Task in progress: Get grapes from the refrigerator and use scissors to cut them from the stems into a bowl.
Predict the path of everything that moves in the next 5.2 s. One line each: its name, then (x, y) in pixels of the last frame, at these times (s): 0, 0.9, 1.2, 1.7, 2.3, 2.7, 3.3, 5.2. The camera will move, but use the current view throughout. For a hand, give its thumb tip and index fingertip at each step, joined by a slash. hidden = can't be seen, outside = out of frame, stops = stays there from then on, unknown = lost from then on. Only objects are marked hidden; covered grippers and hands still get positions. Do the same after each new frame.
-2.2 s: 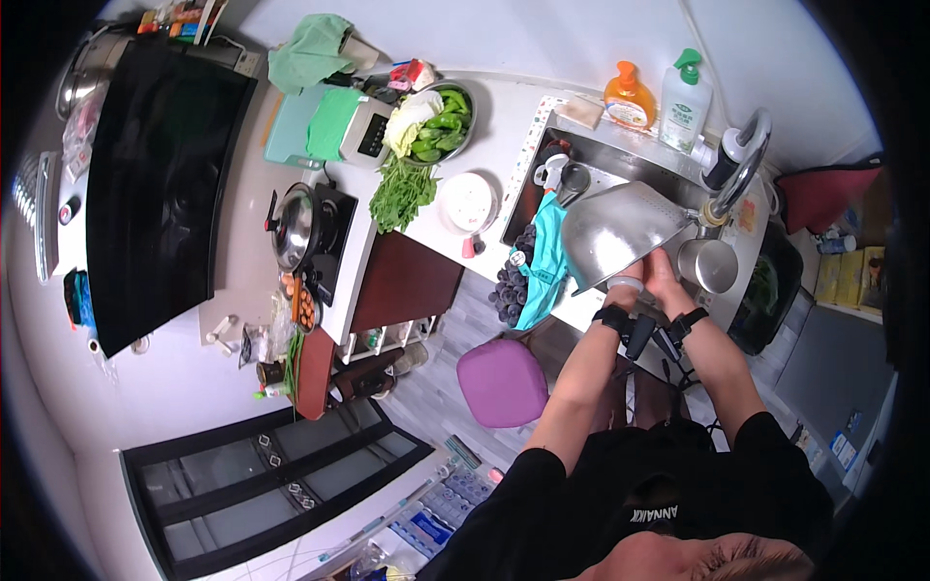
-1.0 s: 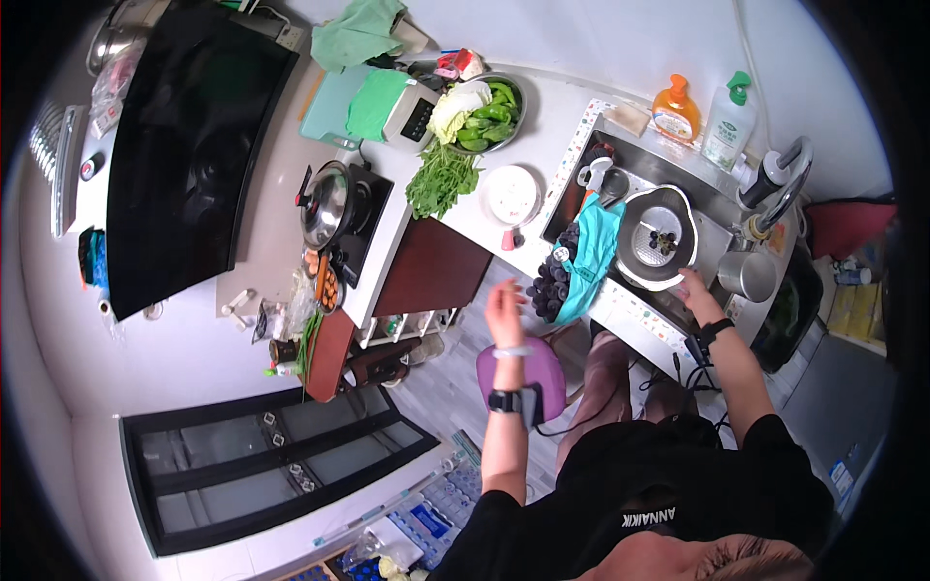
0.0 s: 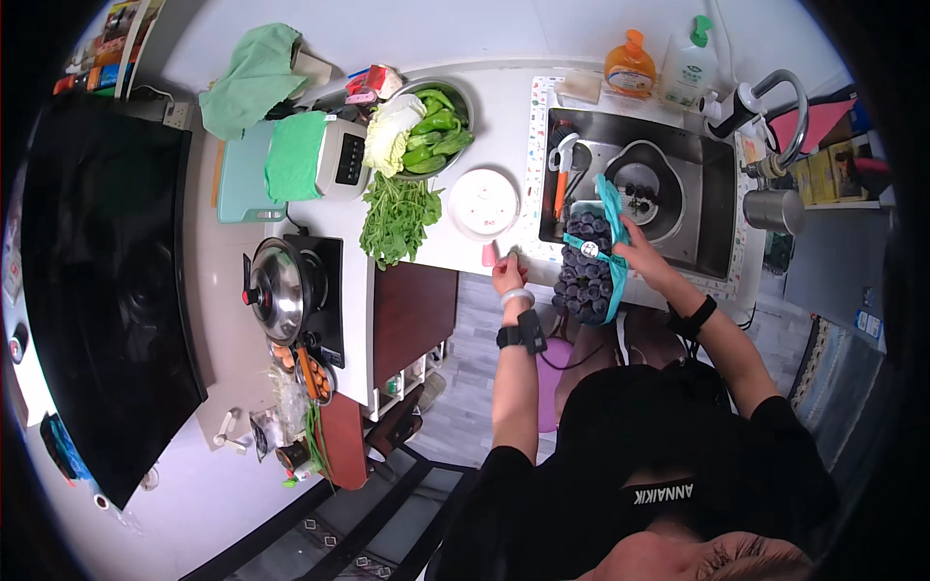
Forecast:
teal package of grapes: (591, 257) (598, 257) (600, 256) (570, 241) (567, 242) (547, 220) (528, 208) (537, 207)
left hand: (511, 252)/(510, 260) (551, 251)/(548, 255) (558, 258)/(567, 261) (523, 246)/(527, 242) (518, 248)/(526, 243) (500, 236)/(509, 233) (483, 248)/(490, 238) (535, 283)/(541, 277)
right hand: (614, 248)/(619, 219) (621, 249)/(613, 223) (620, 244)/(603, 236) (587, 231)/(578, 239) (594, 231)/(585, 238) (577, 211)/(563, 213) (556, 192)/(550, 186) (584, 216)/(585, 204)

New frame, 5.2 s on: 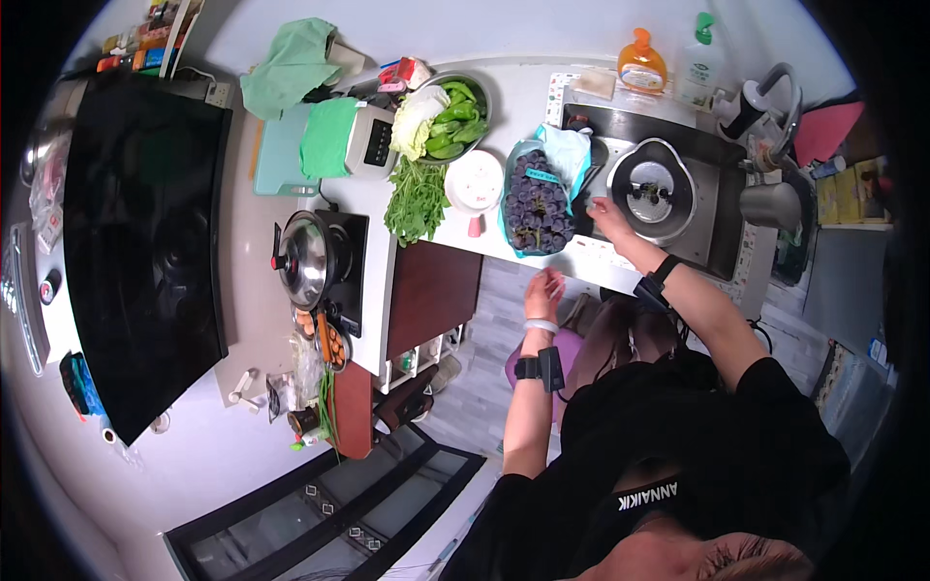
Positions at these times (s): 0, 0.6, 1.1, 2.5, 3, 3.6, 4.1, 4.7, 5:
metal scissors: hidden hidden hidden (232, 95) (254, 77) (183, 115) (393, 192) (655, 249) (634, 260)
left hand: (536, 271)/(544, 267) (639, 262)/(626, 268) (364, 257)/(358, 245) (283, 76)/(273, 66) (258, 81)/(258, 75) (211, 112)/(209, 112) (398, 216)/(390, 204) (525, 254)/(520, 247) (523, 247)/(512, 244)
right hand: (587, 209)/(590, 199) (620, 284)/(591, 268) (617, 178)/(604, 168) (644, 234)/(654, 221) (651, 289)/(665, 279) (585, 258)/(588, 261) (464, 230)/(464, 215) (656, 278)/(654, 247) (638, 275)/(638, 253)

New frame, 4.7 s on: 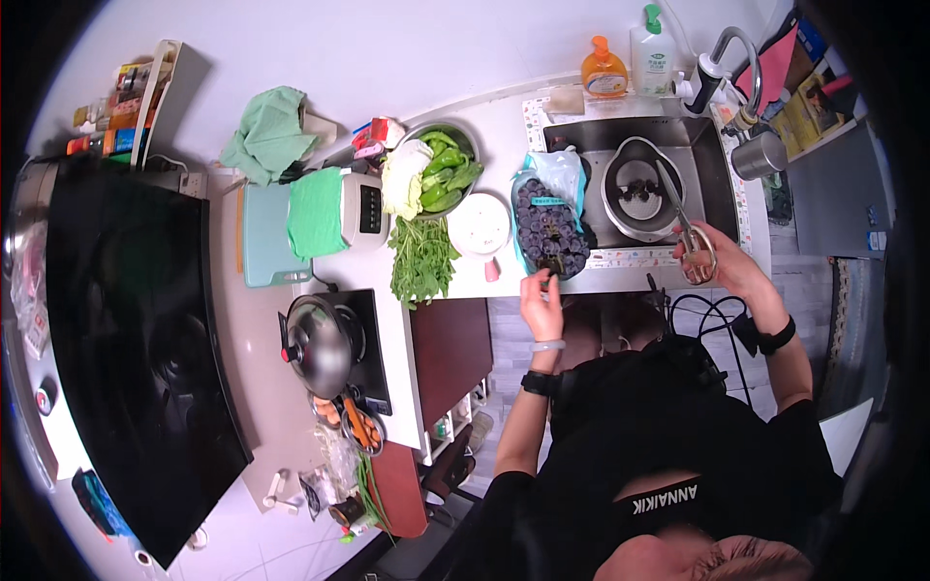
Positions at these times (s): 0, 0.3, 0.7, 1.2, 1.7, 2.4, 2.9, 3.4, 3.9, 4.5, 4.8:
metal scissors: (686, 229) (668, 247) (603, 272) (668, 252) (676, 240) (592, 267) (589, 270) (590, 270) (586, 273) stops
left hand: (554, 279)/(547, 274) (546, 275)/(534, 275) (548, 276)/(536, 275) (635, 252)/(632, 253) (619, 246)/(618, 244) (536, 261)/(533, 266) (538, 262)/(537, 268) stops
right hand: (691, 258)/(677, 231) (671, 262)/(663, 243) (614, 286)/(615, 269) (674, 253)/(670, 247) (680, 242)/(673, 238) (595, 257)/(600, 278) (589, 273)/(598, 279) (591, 282)/(598, 281) (575, 275)/(587, 286) (573, 280)/(588, 284) (567, 278)/(584, 291)

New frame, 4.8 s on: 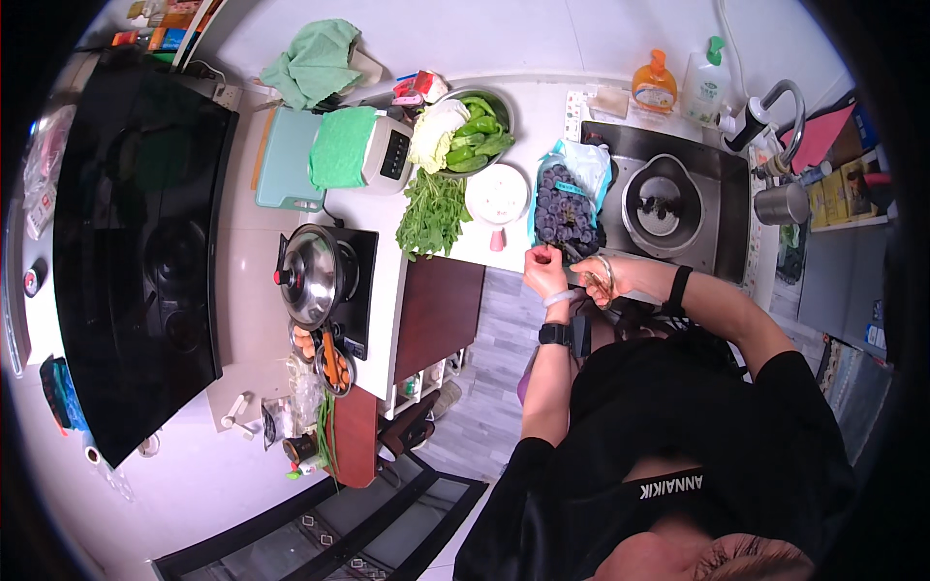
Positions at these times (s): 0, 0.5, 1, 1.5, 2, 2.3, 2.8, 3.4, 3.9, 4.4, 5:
metal scissors: (587, 270) (588, 261) (588, 263) (586, 266) (623, 268) (649, 244) (676, 250) (676, 247) (681, 249) (671, 249) (691, 254)
small sprig of grapes: hidden hidden hidden hidden (543, 233) (596, 209) (647, 197) (640, 200) (653, 205) (652, 213) (640, 216)
left hand: (552, 247)/(547, 253) (551, 246)/(546, 250) (553, 245)/(547, 249) (544, 244)/(539, 248) (533, 242)/(529, 243) (586, 214)/(582, 215) (645, 202)/(639, 202) (632, 201)/(628, 203) (642, 200)/(641, 199) (646, 207)/(644, 208) (635, 207)/(635, 205)
right hand: (570, 266)/(583, 283) (571, 268)/(587, 273) (570, 269)/(587, 275) (572, 273)/(589, 275) (617, 283)/(622, 287) (646, 260)/(657, 263) (667, 244)/(677, 268) (669, 246)/(673, 270) (678, 253)/(685, 259) (671, 252)/(680, 260) (682, 253)/(688, 274)

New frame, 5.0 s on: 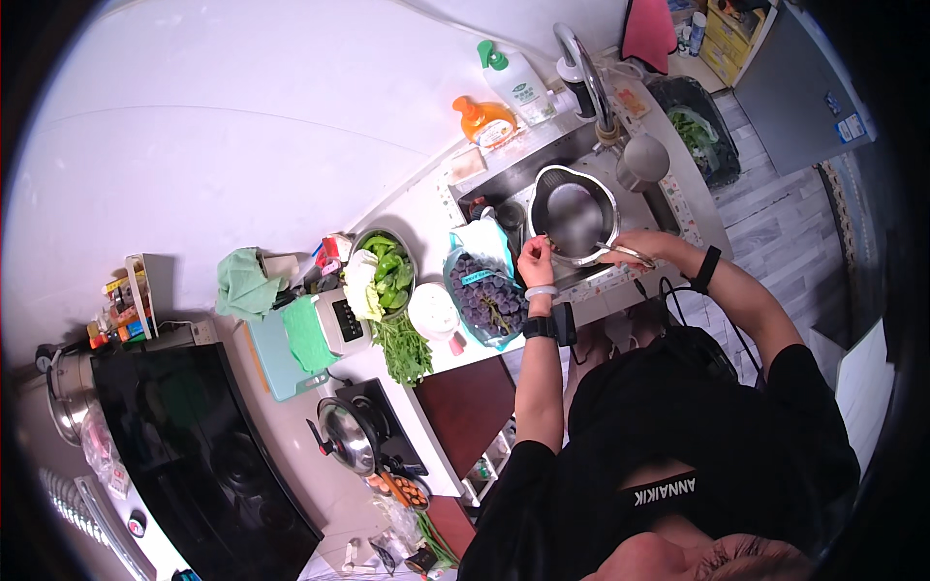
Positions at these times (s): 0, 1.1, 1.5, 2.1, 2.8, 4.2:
metal scissors: (613, 250) (610, 249) (611, 250) (644, 231) (766, 287) (708, 223)
small sprig of grapes: (555, 244) (552, 239) (562, 232) (581, 234) hidden hidden
left hand: (546, 240)/(545, 238) (537, 234)/(537, 232) (545, 230)/(546, 226) (573, 228)/(572, 225) (580, 154)/(575, 148) (562, 278)/(558, 269)
right hand: (601, 259)/(624, 267) (597, 257)/(616, 266) (599, 260)/(621, 268) (631, 234)/(644, 248) (762, 278)/(753, 294) (701, 218)/(702, 232)

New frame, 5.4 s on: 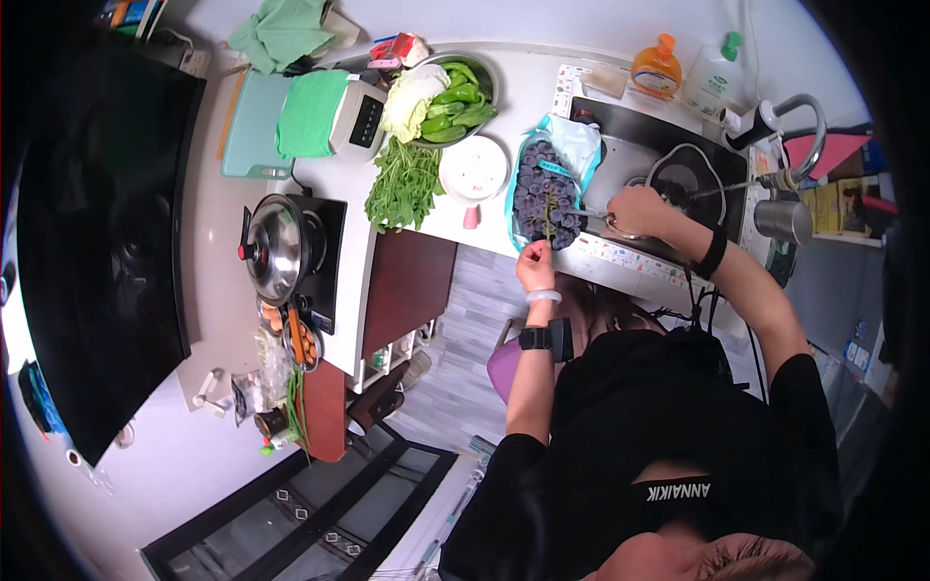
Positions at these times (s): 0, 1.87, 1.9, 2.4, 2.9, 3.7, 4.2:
metal scissors: (606, 216) (582, 212) (582, 212) (585, 214) (626, 205) (701, 172) (734, 157)
left hand: (546, 244)/(545, 243) (554, 243)/(552, 242) (554, 243)/(552, 243) (554, 244)/(551, 243) (545, 248)/(541, 226) (532, 244)/(527, 229) (547, 262)/(543, 247)
right hand: (605, 228)/(622, 214) (598, 209)/(594, 201) (599, 210)/(594, 202) (596, 213)/(593, 206) (638, 226)/(652, 211) (761, 231)/(762, 234) (732, 171)/(730, 151)

